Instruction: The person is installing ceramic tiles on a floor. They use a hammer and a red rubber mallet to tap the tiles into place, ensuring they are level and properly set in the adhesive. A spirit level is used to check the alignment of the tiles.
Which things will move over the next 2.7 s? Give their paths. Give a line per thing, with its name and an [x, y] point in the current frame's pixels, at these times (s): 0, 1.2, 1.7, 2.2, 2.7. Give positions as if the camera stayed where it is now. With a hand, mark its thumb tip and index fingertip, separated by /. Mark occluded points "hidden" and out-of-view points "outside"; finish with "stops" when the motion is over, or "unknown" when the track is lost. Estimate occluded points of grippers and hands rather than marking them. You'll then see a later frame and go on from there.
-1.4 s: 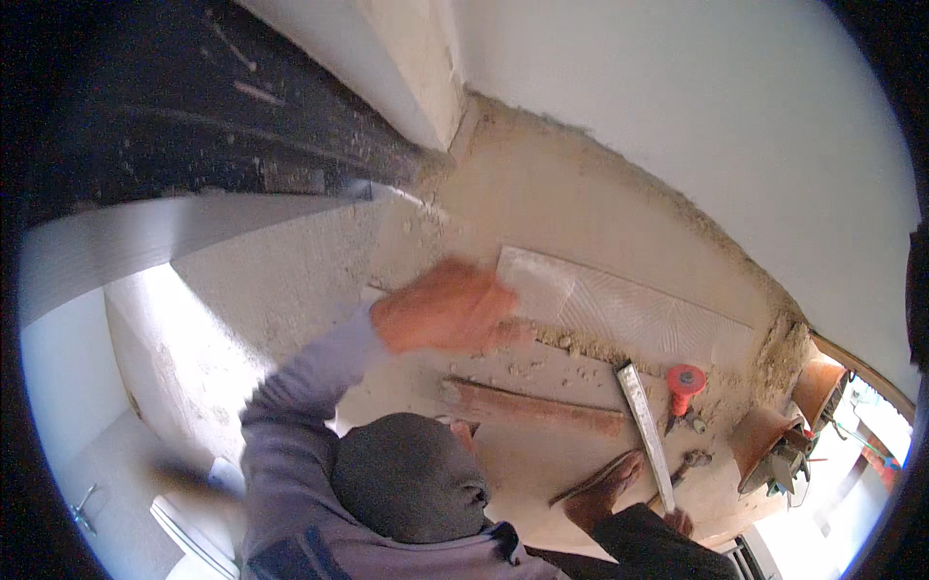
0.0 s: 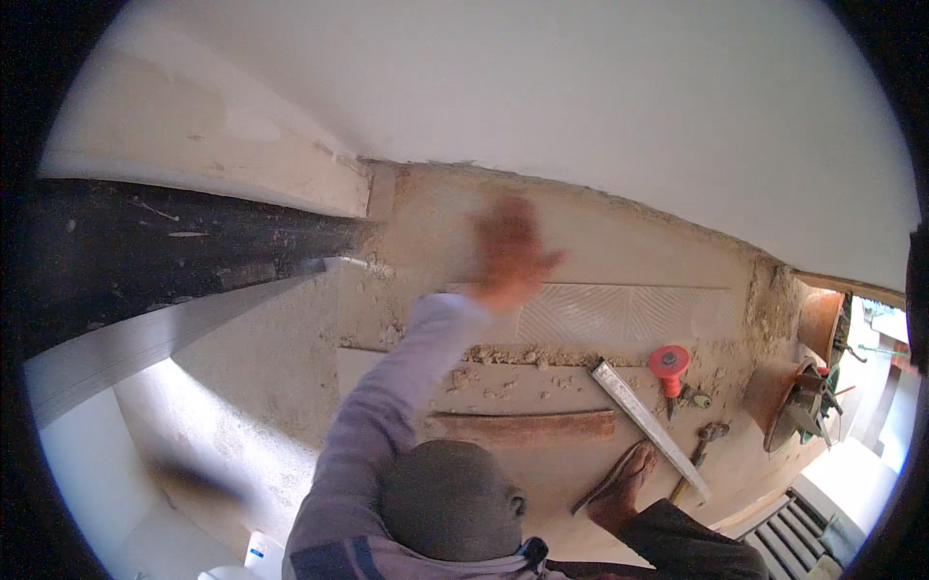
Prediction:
long patterned ceramic tile: [595, 315] [596, 292] [595, 306] [596, 333] [560, 325]
left hand: [559, 253]/[526, 205] [529, 227]/[488, 205] [467, 328]/[493, 260] [483, 410]/[482, 340] [476, 436]/[479, 380]
right hand: [668, 481]/[665, 481] [679, 298]/[681, 281] [668, 338]/[672, 299] [677, 318]/[671, 280] [740, 372]/[753, 352]

